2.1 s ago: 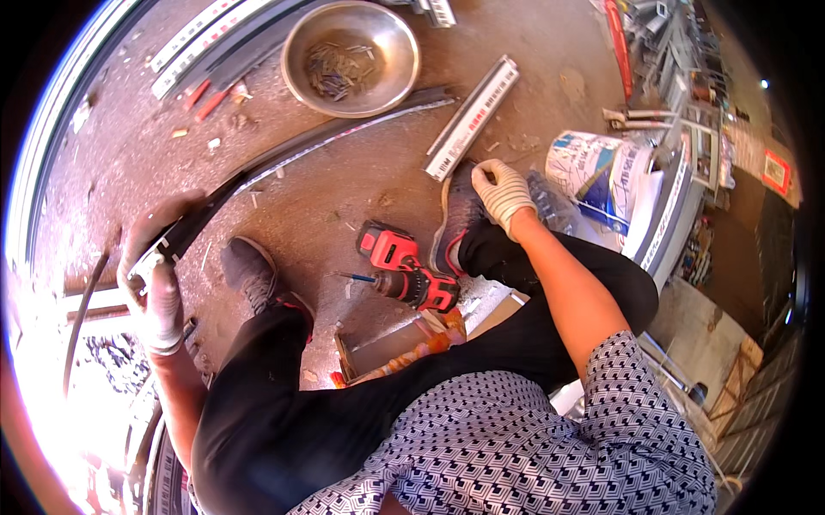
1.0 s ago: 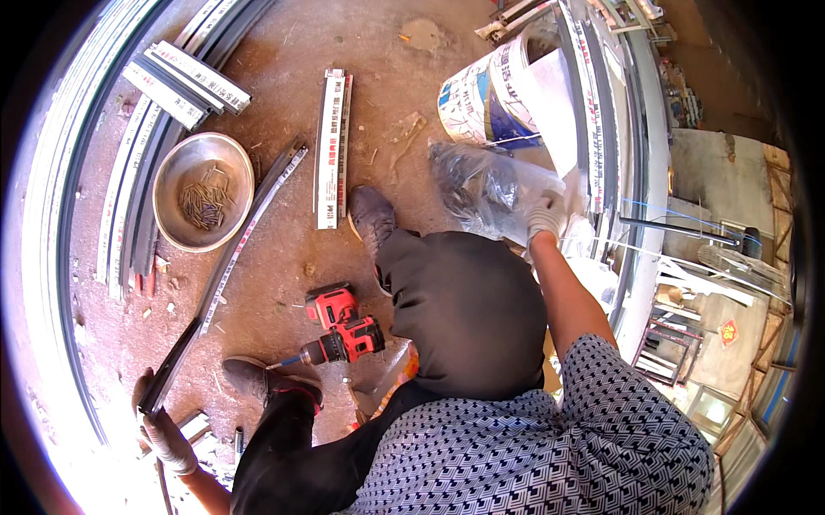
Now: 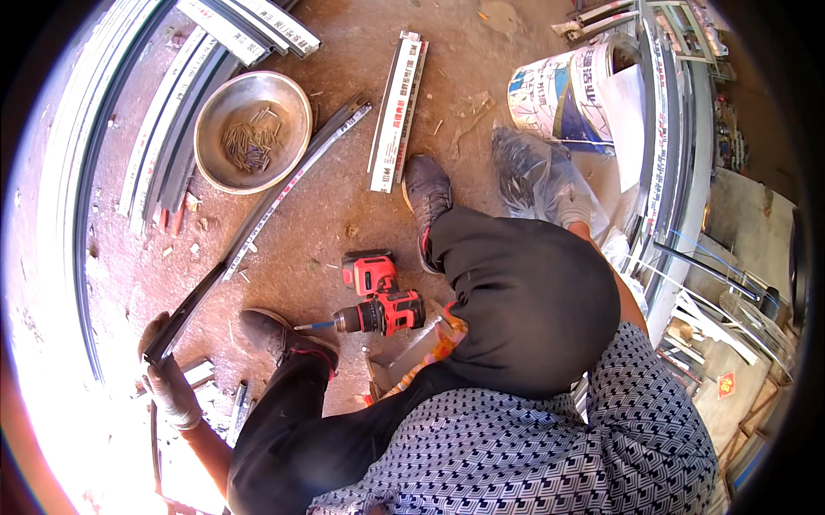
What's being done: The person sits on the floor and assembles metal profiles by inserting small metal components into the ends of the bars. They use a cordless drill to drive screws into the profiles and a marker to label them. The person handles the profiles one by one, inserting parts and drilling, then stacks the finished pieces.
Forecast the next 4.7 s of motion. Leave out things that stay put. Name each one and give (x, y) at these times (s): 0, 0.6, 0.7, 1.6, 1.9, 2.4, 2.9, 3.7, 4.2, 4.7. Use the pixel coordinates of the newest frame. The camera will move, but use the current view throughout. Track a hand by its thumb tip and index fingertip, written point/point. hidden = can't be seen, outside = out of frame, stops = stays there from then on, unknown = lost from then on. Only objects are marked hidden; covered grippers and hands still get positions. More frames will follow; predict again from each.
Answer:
dark metal profile with roller fitting: (187, 310) (178, 322) (179, 319) (168, 353) (169, 347) (167, 346) (165, 346) (170, 334) stops
small black end cap: hidden (577, 134) (560, 94) (145, 315) (146, 298) (130, 299) (129, 288) (155, 354) (166, 350) (165, 359)
left hand: (151, 371)/(154, 322) (155, 374)/(148, 323) (158, 364)/(153, 315) (175, 365)/(164, 326) (180, 359)/(163, 323) (178, 355)/(155, 321) (174, 356)/(153, 325) (184, 351)/(162, 312) (196, 339)/(164, 309) (192, 344)/(162, 313)
right hand: (559, 188)/(565, 190) (590, 145)/(587, 126) (576, 111)/(567, 82) (148, 309)/(138, 318) (153, 301)/(134, 288) (135, 318)/(146, 295) (134, 306)/(144, 287) (169, 344)/(131, 357) (178, 346)/(144, 349) (169, 353)/(142, 352)

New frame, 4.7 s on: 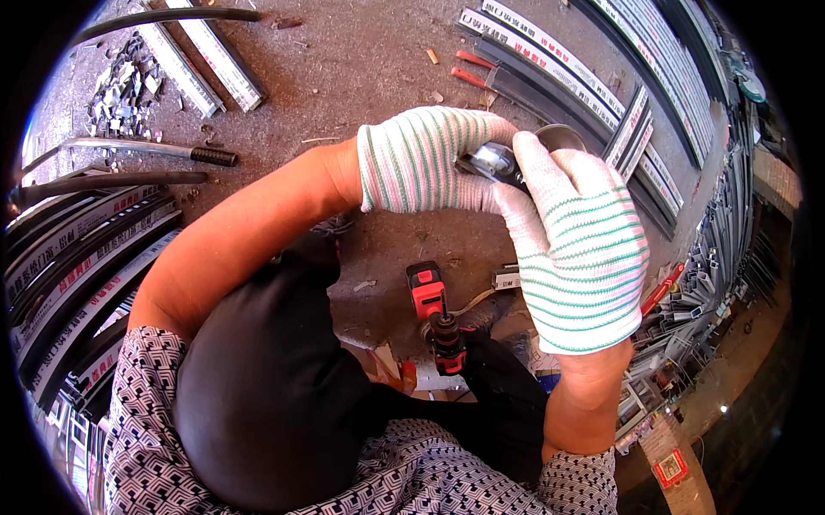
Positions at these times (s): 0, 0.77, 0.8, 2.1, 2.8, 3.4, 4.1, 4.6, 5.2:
dark metal profile with roller fitting: (490, 162) (491, 162) (492, 162) (500, 179) (509, 185) (516, 182) (511, 177) (485, 167) (473, 161)
small black end cap: (503, 176) (471, 171) (469, 172) (503, 183) (497, 186) (495, 177) (483, 177) (453, 152) (439, 130)
left hand: (501, 217)/(519, 156) (498, 219)/(529, 156) (496, 219)/(531, 154) (504, 187)/(515, 164) (523, 190)/(507, 165) (527, 177)/(499, 161) (510, 174)/(482, 159) (474, 141)/(466, 139) (450, 121)/(458, 127)
right hand: (521, 199)/(528, 142) (513, 197)/(528, 146) (512, 196)/(527, 146) (496, 217)/(539, 176) (535, 220)/(540, 207) (539, 222)/(538, 224) (541, 267)/(538, 270) (556, 246)/(555, 247) (573, 426)/(573, 434)

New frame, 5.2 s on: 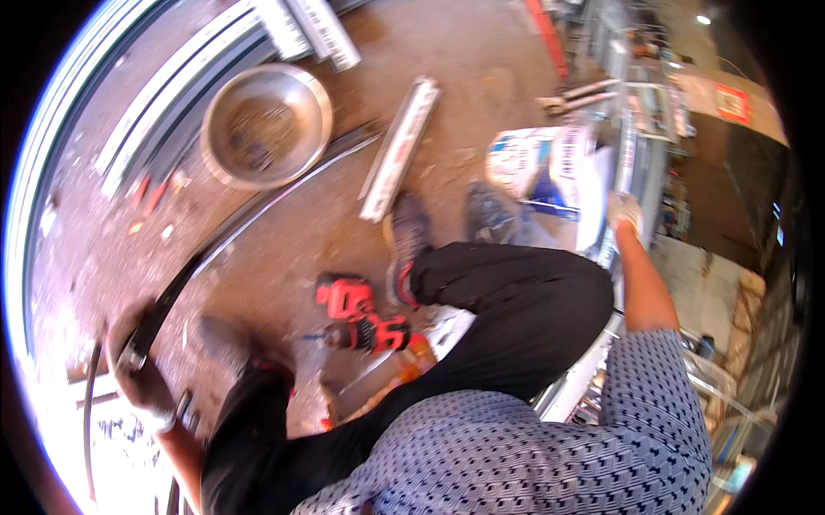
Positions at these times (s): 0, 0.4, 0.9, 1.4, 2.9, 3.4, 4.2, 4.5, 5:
dark metal profile with roller fitting: (162, 306) (155, 330) (155, 344) (160, 320) (165, 306) (169, 304) (150, 323) (143, 333) (148, 348)
small black end cap: (132, 357) (139, 373) (153, 378) (146, 369) (130, 365) (135, 359) (141, 360) (145, 362) (153, 357)
long grey metal profile with notched end: hidden hidden hidden hidden (618, 179) (627, 176) outside outside outside
left hand: (120, 365)/(139, 315) (121, 390)/(146, 324) (142, 403)/(163, 325) (138, 385)/(159, 321) (116, 373)/(134, 318) (118, 369)/(136, 315) (127, 380)/(152, 321) (133, 378)/(155, 320) (142, 369)/(159, 315)
right hand: (610, 193)/(621, 195) (578, 145)/(589, 135) (251, 235)/(234, 220) (244, 224)/(244, 224) (593, 209)/(613, 216) (620, 202)/(612, 209) (551, 97)/(520, 79) (512, 124)/(504, 72) (497, 152)/(478, 81)

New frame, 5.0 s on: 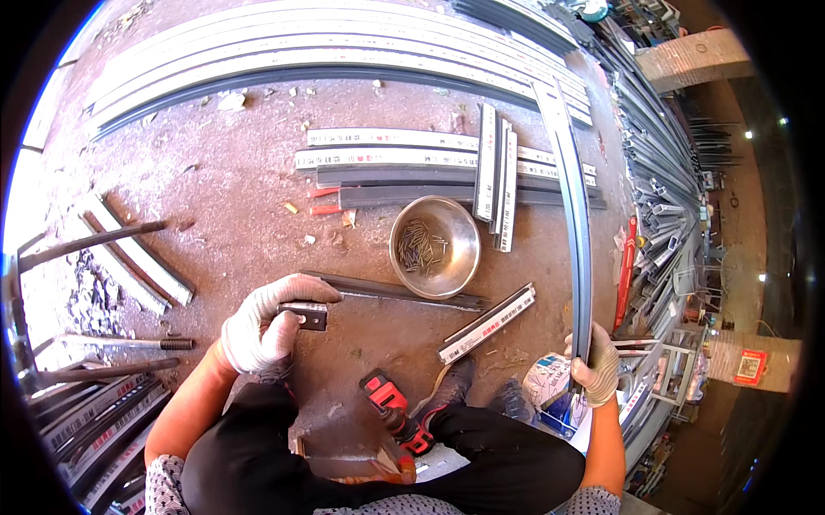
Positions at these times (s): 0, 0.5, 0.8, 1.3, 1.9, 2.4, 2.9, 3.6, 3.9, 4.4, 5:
dark metal profile with roller fitting: (307, 309) (320, 307) (322, 305) (320, 304) (316, 306) (313, 308) (321, 309) (320, 311) (319, 311) (315, 317) (333, 328)
small black end cap: (304, 318) (298, 317) (295, 313) (291, 311) (299, 312) (314, 312) (322, 310) (322, 313) (320, 313) (308, 316) (322, 332)
long grey metal profile with notched end: (576, 219) (598, 290) (577, 304) (578, 309) (567, 283) (462, 289) (422, 322) (424, 311) (445, 295) (438, 298) (433, 312)
left hand: (301, 318)/(329, 299) (292, 318)/(322, 295) (285, 314)/(315, 293) (281, 309)/(313, 291) (291, 311)/(320, 286) (301, 313)/(333, 293) (313, 315)/(337, 298) (309, 316)/(335, 276) (306, 312)/(334, 281) (329, 359)/(327, 316) (347, 360)/(334, 318)
right hand: (575, 361)/(581, 317) (608, 301)/(612, 281) (591, 309)/(580, 294) (591, 318)/(577, 292) (547, 293)/(573, 272) (464, 312)/(448, 267) (440, 340)/(419, 301) (431, 331)/(412, 302) (434, 334)/(422, 297) (425, 336)/(411, 299) (423, 349)/(411, 313)

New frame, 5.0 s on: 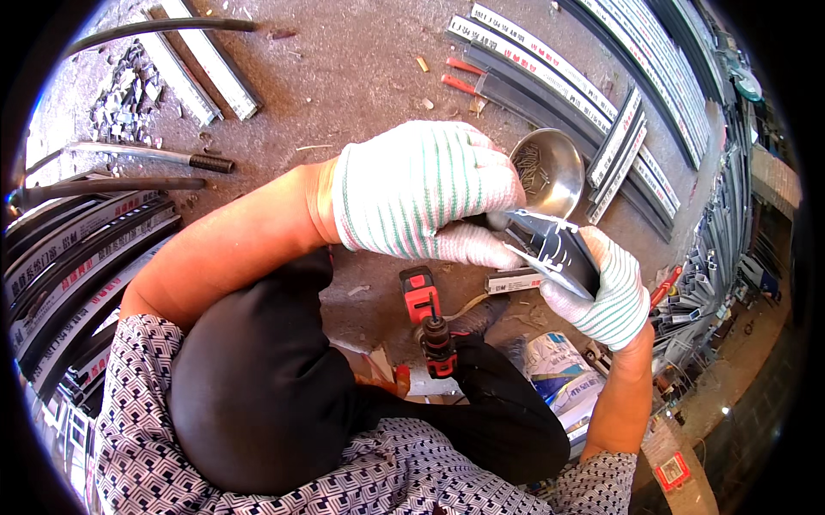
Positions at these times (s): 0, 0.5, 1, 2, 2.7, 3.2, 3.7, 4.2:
long grey metal profile with notched end: (557, 251) (560, 249) (563, 268) (549, 264) (553, 263) (550, 269) stops
left hand: (493, 266)/(506, 210) (494, 263)/(507, 215) (491, 203)/(489, 212) (480, 188)/(508, 196) (480, 199)/(492, 199) (477, 193)/(491, 197) (479, 196)/(488, 199) (483, 197)/(492, 200)
right hand: (545, 285)/(559, 245) (533, 284)/(553, 243) (554, 286)/(572, 254) (540, 291)/(559, 248) (543, 281)/(559, 252) (540, 291)/(560, 249) (550, 291)/(567, 256) (563, 301)/(582, 264)

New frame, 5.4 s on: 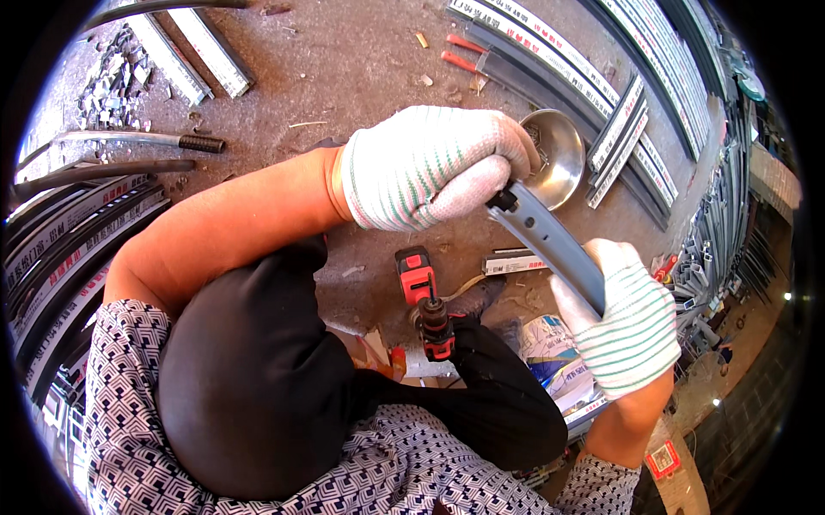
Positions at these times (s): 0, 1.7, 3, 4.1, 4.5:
dark metal profile with roller fitting: (499, 203) (466, 183) (460, 166) (466, 175) (466, 178)
small black end cap: (501, 200) (474, 183) (471, 171) stops
long grey metal profile with notched end: (557, 248) (525, 227) (525, 221) (525, 224) (518, 218)
left hand: (498, 173)/(514, 168) (497, 249)/(540, 145) (455, 210)/(510, 151) (466, 269)/(526, 119) (477, 263)/(522, 122)
right hand: (567, 290)/(594, 253) (530, 257)/(550, 223) (529, 257)/(551, 220) (533, 249)/(550, 220) (526, 243)/(546, 214)

